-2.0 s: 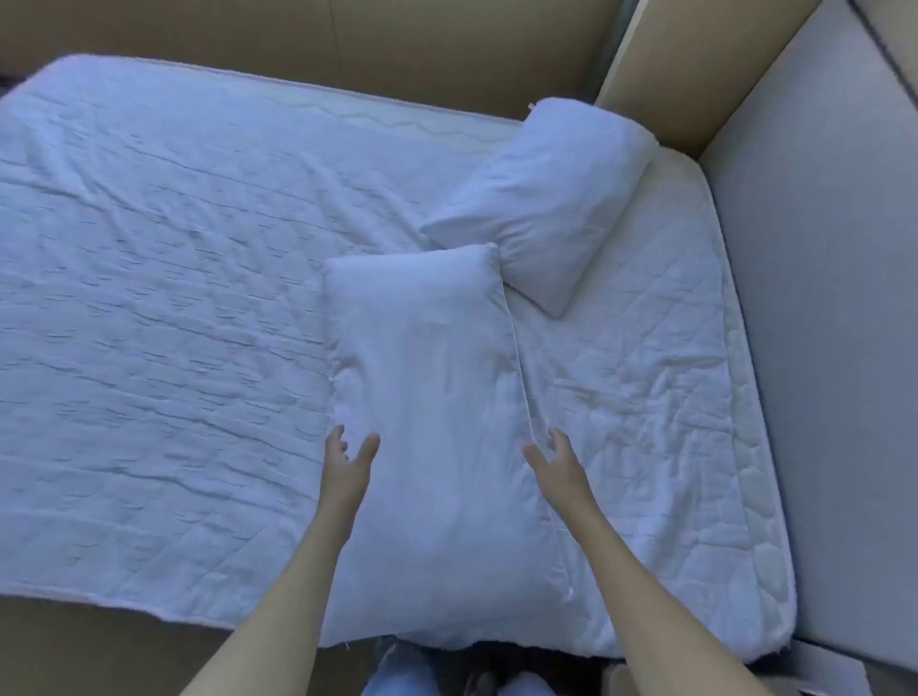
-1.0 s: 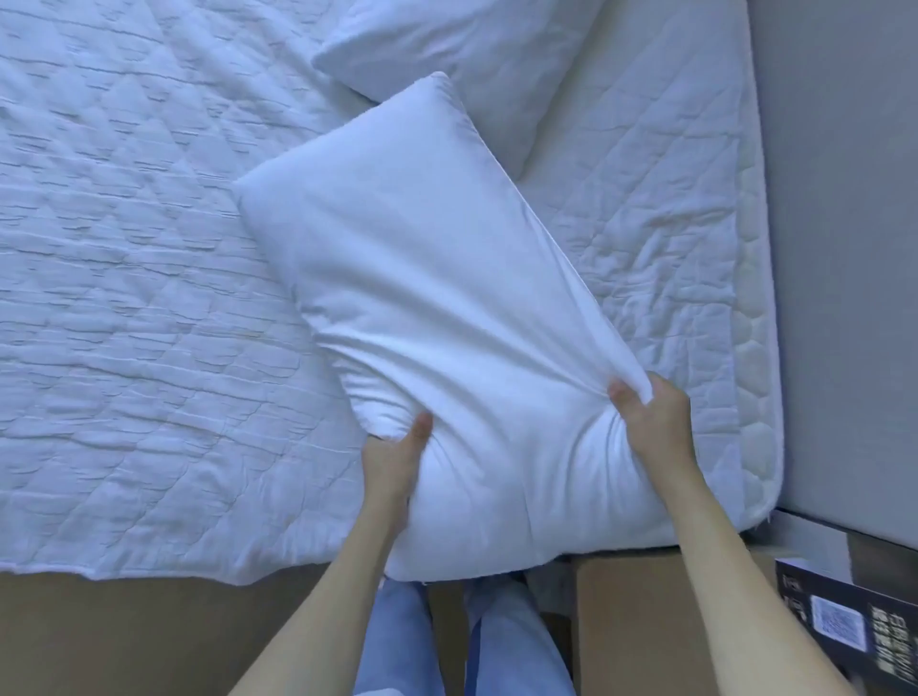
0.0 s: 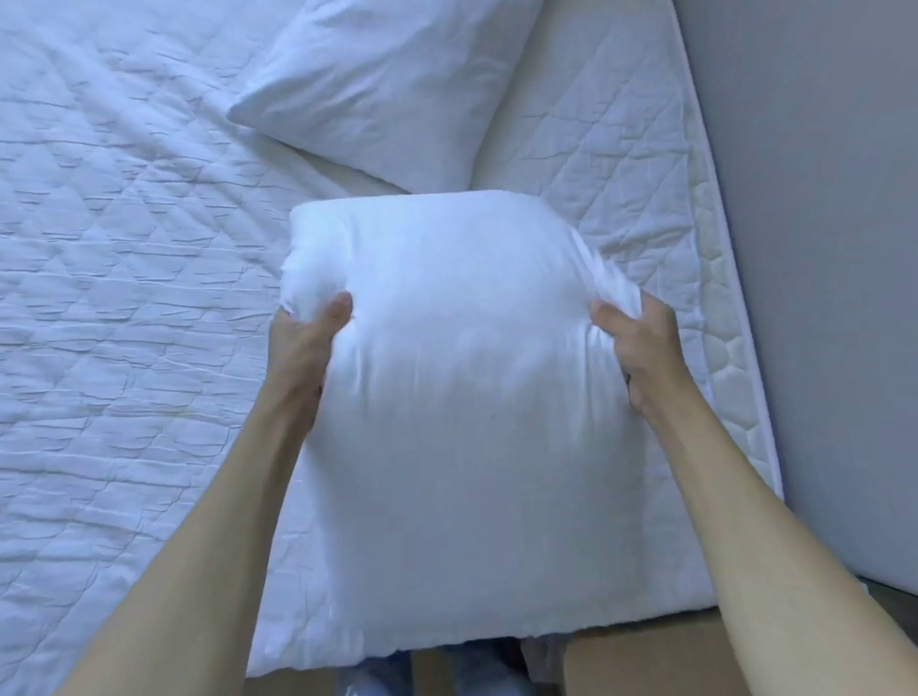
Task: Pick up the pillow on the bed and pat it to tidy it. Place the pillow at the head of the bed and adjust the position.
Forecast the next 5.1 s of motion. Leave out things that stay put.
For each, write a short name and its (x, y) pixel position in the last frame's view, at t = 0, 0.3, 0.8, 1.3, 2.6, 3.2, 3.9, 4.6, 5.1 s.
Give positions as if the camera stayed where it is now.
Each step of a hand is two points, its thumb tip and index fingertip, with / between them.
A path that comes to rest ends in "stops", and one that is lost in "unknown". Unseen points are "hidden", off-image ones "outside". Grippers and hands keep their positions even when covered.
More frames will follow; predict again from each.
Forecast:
smooth white pillow: (470, 376) (494, 317) (491, 353) (504, 380) (497, 368) (676, 480) outside outside outside
left hand: (354, 298)/(349, 289) (408, 282)/(354, 266) (399, 501)/(389, 500) (422, 441)/(372, 411) (598, 305)/(595, 291) (810, 346)/(773, 302) outside outside outside
right hand: (592, 305)/(588, 286) (610, 301)/(652, 287) (632, 486)/(632, 474) (632, 481)/(634, 487) (603, 477)/(628, 510) (851, 681)/outside outside outside unknown

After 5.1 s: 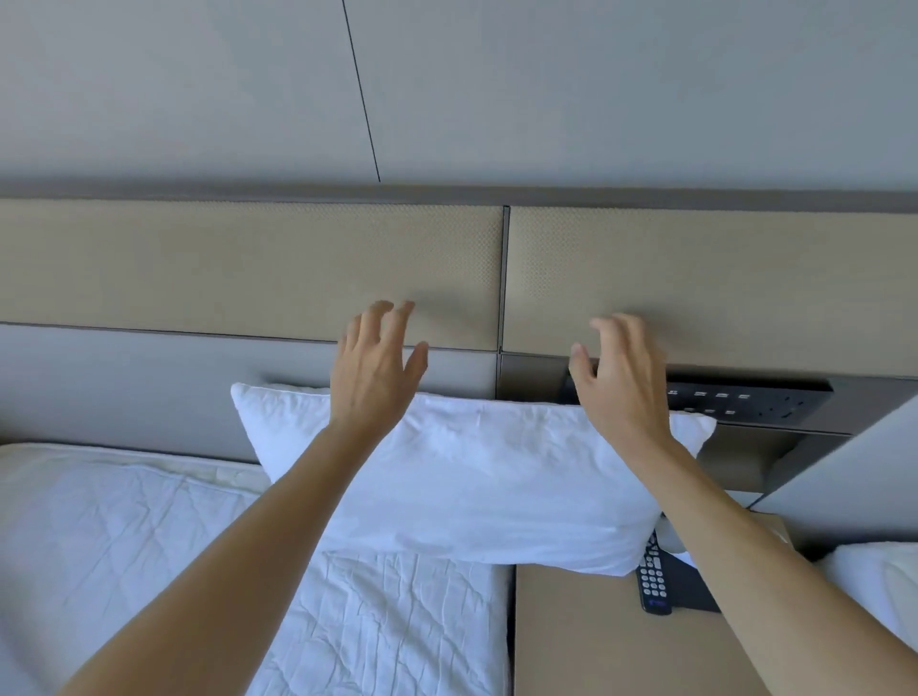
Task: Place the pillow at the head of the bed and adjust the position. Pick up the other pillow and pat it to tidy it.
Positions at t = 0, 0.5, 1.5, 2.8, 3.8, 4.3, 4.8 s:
left hand: (419, 345)/(405, 309) outside unknown
right hand: (583, 348)/(596, 331) (661, 3)/outside unknown

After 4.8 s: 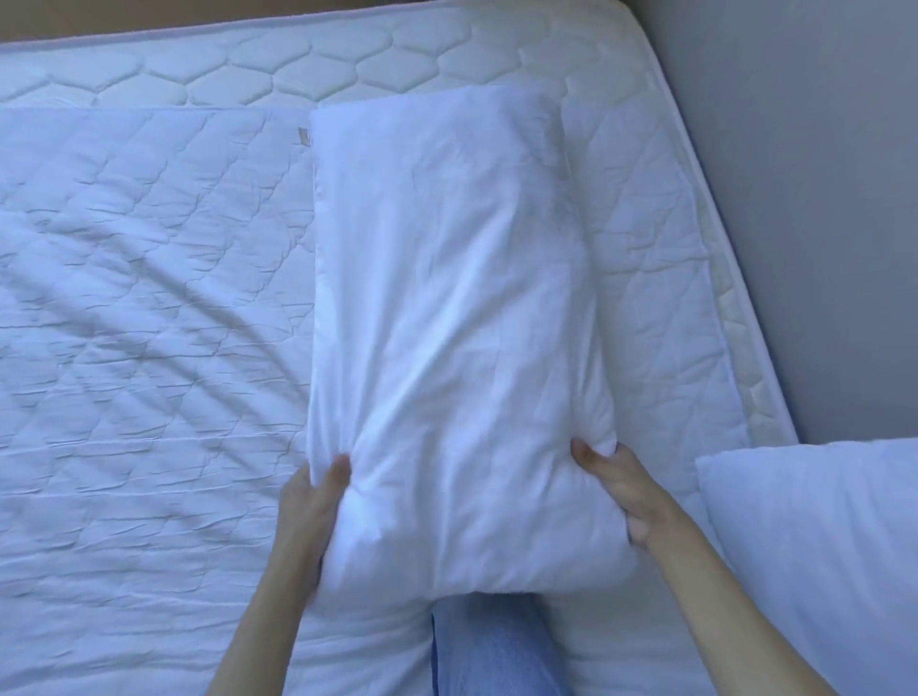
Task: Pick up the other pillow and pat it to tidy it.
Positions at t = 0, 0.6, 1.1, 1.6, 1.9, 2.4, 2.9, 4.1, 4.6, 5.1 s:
wrinkled white pillow with tag: (459, 337) (444, 364) (446, 359) (453, 367) (459, 369) (459, 369) (459, 369) (453, 357) (452, 365) (452, 365)
left hand: (353, 457)/(358, 463) (451, 403)/(450, 358) (409, 428)/(388, 387) (429, 399)/(408, 354) (433, 324)/(412, 278) (441, 251)/(434, 205) (456, 233)/(449, 193) (447, 362)/(436, 321) (383, 482)/(367, 439) (371, 452)/(344, 418)
right hand: (566, 443)/(555, 441) (457, 410)/(447, 375) (431, 438)/(424, 398) (478, 407)/(484, 360) (496, 345)/(509, 294) (467, 262)/(465, 217) (469, 226)/(480, 184) (470, 353)/(492, 315) (549, 438)/(576, 402) (633, 506)/(655, 488)

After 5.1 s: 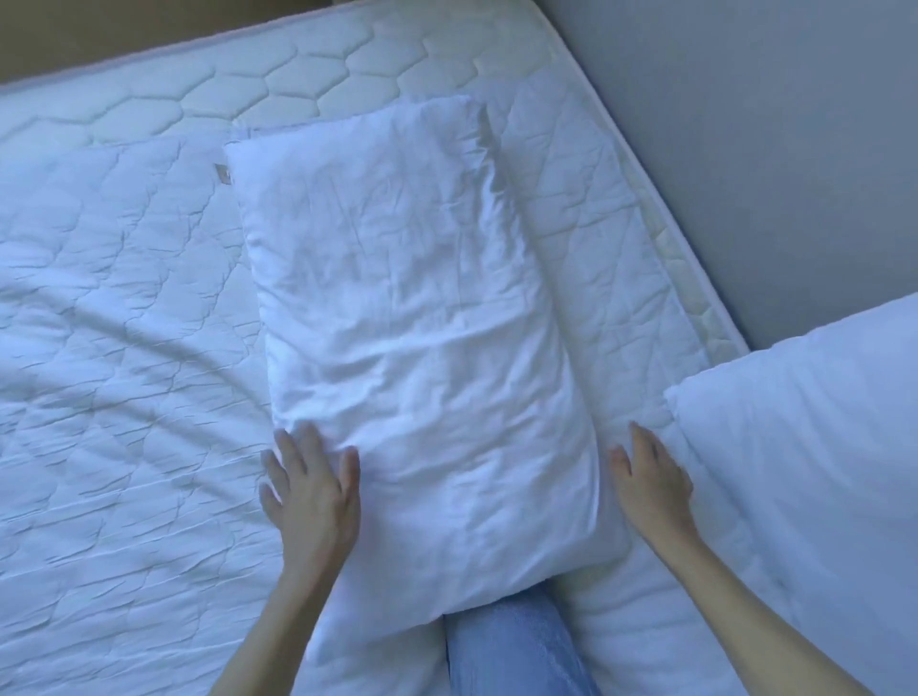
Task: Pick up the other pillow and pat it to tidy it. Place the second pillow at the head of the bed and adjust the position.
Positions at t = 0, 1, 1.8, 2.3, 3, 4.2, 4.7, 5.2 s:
wrinkled white pillow with tag: (416, 352) (401, 326) (598, 45) (613, 84) (613, 84) (613, 84) (606, 86) (620, 114)
left hand: (348, 449)/(314, 423) (493, 258)/(494, 236) outside (531, 174)/(493, 125) (482, 192)/(466, 155) (487, 183)/(473, 148) (587, 263)/(586, 277) (572, 252)/(558, 266)
right hand: (613, 445)/(632, 425) (537, 392)/(544, 394) outside (618, 87)/(616, 57) (497, 210)/(507, 174) (500, 202)/(506, 174) (792, 37)/(811, 51) (812, 52)/(813, 60)

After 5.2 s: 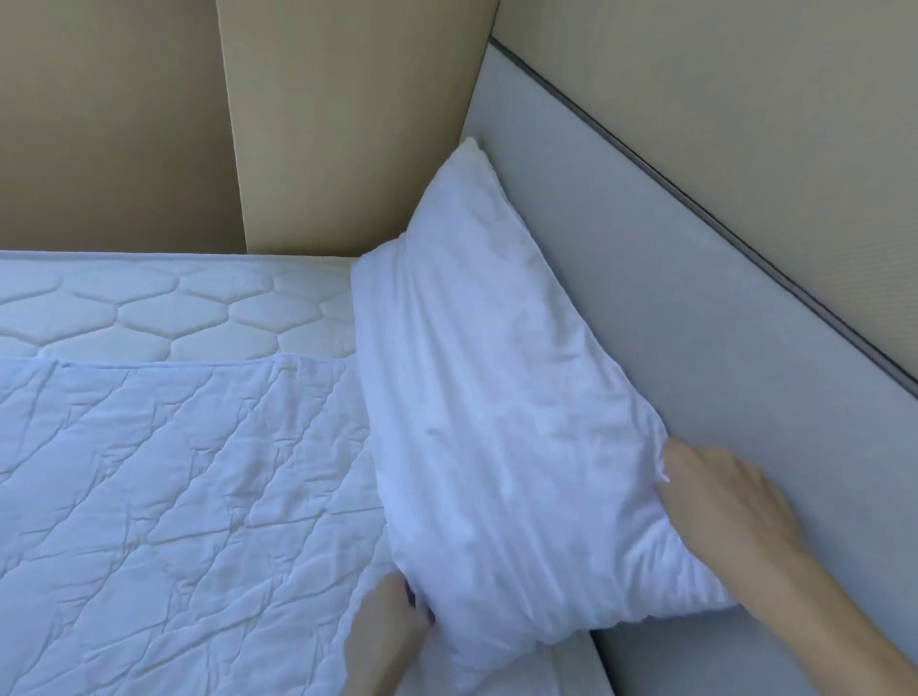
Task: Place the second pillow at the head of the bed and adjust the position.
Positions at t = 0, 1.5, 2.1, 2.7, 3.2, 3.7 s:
wrinkled white pillow with tag: (502, 423) (508, 382) (503, 382) (489, 380) stops
left hand: (434, 591)/(415, 608) (449, 558)/(439, 585) (460, 640)/(451, 669) outside unknown
right hand: (671, 467)/(673, 477) (659, 354)/(672, 353) (797, 485)/(802, 489) outside outside outside

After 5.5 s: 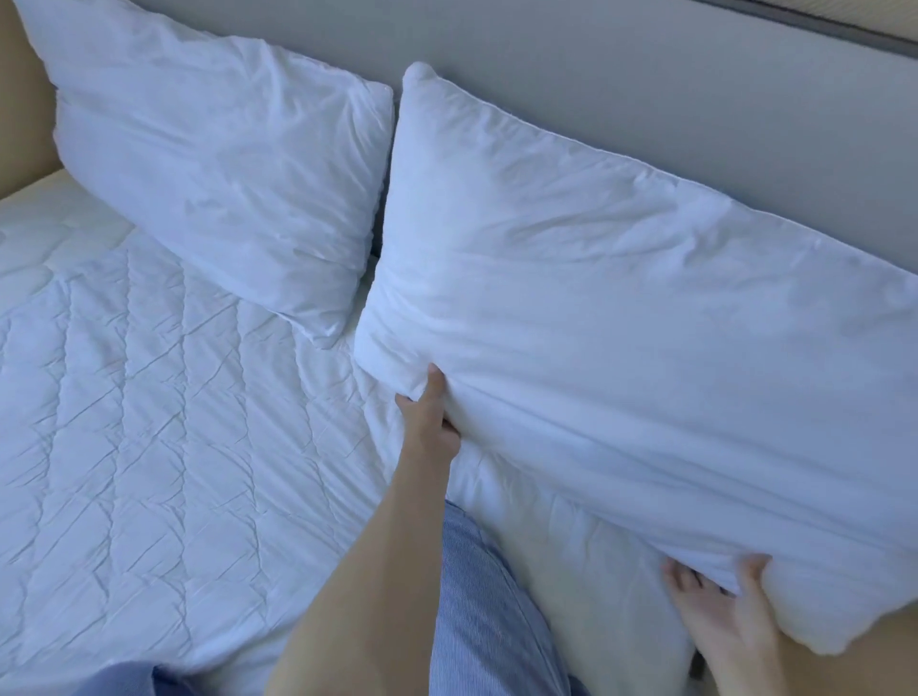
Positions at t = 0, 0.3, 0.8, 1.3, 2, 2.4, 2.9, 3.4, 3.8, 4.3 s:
smooth white pillow: (660, 359) (657, 350) (649, 348) (640, 359) (654, 346) (699, 364) (616, 351) (634, 361) (669, 367) (646, 361)
left hand: (441, 360)/(414, 375) (442, 369)/(421, 382) (430, 347)/(408, 349) (395, 344)/(354, 340) (541, 180)/(551, 169) (541, 145)/(555, 138) (759, 267)/(781, 250) (713, 266)/(769, 263) (753, 224)/(779, 219) (812, 271)/(809, 255)
right hand: (743, 527)/(704, 530) (697, 532)/(677, 530) (650, 506)/(628, 500) (640, 429)/(625, 427) (829, 331)/(861, 334) (890, 263)/(916, 275) outside outside outside outside

